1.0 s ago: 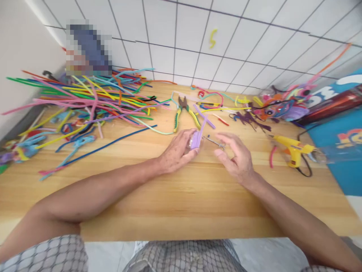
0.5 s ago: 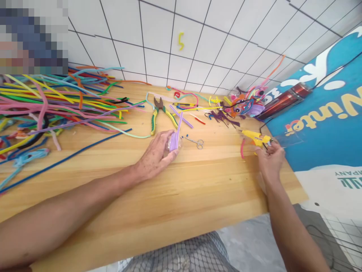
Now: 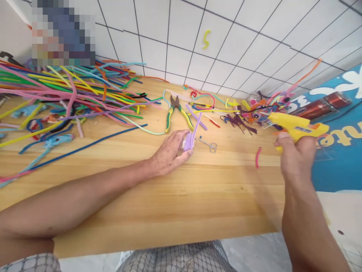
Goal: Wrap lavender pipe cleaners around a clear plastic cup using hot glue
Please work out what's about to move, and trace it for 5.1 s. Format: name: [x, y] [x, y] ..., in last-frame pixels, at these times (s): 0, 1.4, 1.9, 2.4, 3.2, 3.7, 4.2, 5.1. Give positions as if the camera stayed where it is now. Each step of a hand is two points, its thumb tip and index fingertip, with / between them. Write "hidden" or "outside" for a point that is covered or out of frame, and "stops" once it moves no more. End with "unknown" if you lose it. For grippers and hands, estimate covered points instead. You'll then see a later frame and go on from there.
yellow hot glue gun: hidden [277, 145] [281, 145] [283, 147] [279, 146] [277, 145] [280, 133] [228, 141]

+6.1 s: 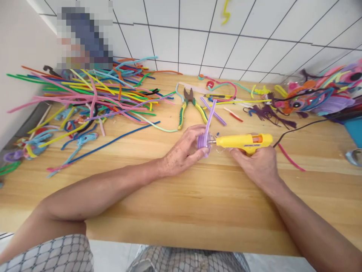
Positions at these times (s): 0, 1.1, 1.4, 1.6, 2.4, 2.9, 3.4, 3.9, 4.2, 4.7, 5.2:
yellow hot glue gun: [245, 142] [247, 145] [247, 145] [247, 146] [248, 145] [247, 145] [252, 143] [249, 144] [257, 139] [316, 119] [315, 134]
left hand: [206, 152]/[211, 133] [204, 153]/[207, 141] [204, 153]/[206, 141] [205, 153]/[206, 142] [204, 153]/[206, 143] [205, 153]/[205, 143] [206, 153]/[204, 144] [207, 153]/[204, 144] [206, 155]/[204, 140] [207, 156]/[208, 130] [207, 154]/[208, 131]
right hand: [229, 146]/[236, 153] [237, 151]/[241, 150] [238, 152]/[238, 148] [238, 153]/[238, 147] [238, 152]/[236, 145] [238, 151]/[238, 147] [238, 150]/[240, 145] [237, 150]/[239, 145] [235, 143]/[238, 146] [283, 130]/[282, 132] [296, 140]/[298, 140]

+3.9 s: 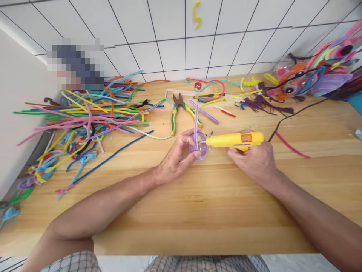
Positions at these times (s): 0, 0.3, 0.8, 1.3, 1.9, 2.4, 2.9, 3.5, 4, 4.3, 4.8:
yellow hot glue gun: [236, 141] [242, 135] [297, 106] [311, 118] [260, 137] stops
left hand: [199, 155]/[195, 147] [200, 157]/[195, 143] [202, 157]/[198, 132] [202, 156]/[199, 133] [202, 156]/[201, 133] [202, 156]/[202, 134] [202, 157]/[203, 136] [201, 151]/[203, 137] [198, 147]/[199, 135] [196, 146]/[197, 132] [195, 147]/[197, 130]
right hand: [233, 147]/[233, 142] [228, 141]/[232, 143] [274, 120]/[275, 121] [296, 127]/[299, 126] [269, 131]/[272, 118] [198, 143]/[202, 139] [198, 142]/[203, 136] [196, 140]/[204, 136] [201, 146]/[201, 128] [201, 154]/[190, 137] [199, 154]/[189, 135]

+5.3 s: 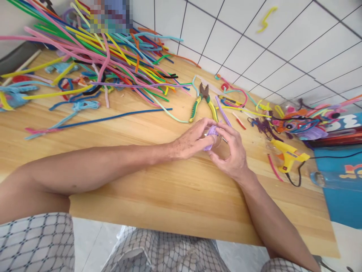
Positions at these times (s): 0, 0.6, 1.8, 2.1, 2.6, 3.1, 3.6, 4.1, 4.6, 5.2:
right hand: [208, 149]/[215, 128] [208, 149]/[216, 127] [211, 150]/[221, 127] [211, 150]/[220, 127] [212, 150]/[219, 127] [211, 149]/[217, 127] [209, 149]/[218, 128] [210, 149]/[216, 128] [210, 149]/[217, 128] [210, 148]/[222, 126]

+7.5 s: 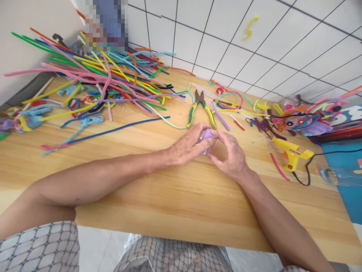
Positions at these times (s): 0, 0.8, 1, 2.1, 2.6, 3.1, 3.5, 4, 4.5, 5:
left hand: [213, 141]/[212, 132] [209, 140]/[210, 130] [210, 141]/[211, 131] [212, 144]/[213, 132] [212, 143]/[212, 131] [212, 142]/[213, 132] [211, 142]/[212, 132] [210, 141]/[211, 130] [208, 126]/[205, 124] [209, 121]/[213, 130]
right hand: [208, 151]/[218, 131] [207, 153]/[215, 129] [208, 152]/[215, 130] [208, 152]/[212, 132] [208, 151]/[213, 132] [208, 151]/[213, 131] [208, 151]/[212, 132] [208, 150]/[212, 131] [220, 141]/[225, 125] [221, 149]/[225, 134]

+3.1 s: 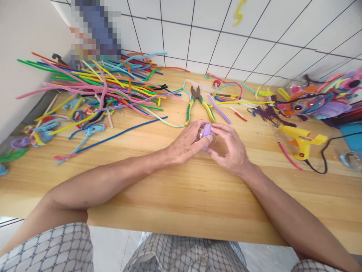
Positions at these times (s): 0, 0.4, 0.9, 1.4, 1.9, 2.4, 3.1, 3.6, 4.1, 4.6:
clear plastic cup wrapped with lavender pipe cleaner: [206, 136] [206, 136] [205, 135] [204, 130] [205, 131] [209, 126] [207, 131] [208, 139] stops
yellow hot glue gun: [303, 139] [303, 139] [303, 139] [303, 139] [303, 139] [303, 139] [303, 139] [303, 139] [301, 137] [314, 148]
left hand: [211, 138]/[211, 127] [209, 137]/[210, 127] [208, 136]/[209, 126] [205, 121]/[203, 119] [206, 116]/[211, 125] [203, 109]/[216, 118] [207, 120]/[204, 119] [213, 139]/[212, 129] stops
right hand: [209, 147]/[210, 126] [208, 147]/[209, 127] [208, 146]/[209, 126] [218, 136]/[222, 118] [221, 143]/[224, 128] [204, 148]/[209, 143] unknown

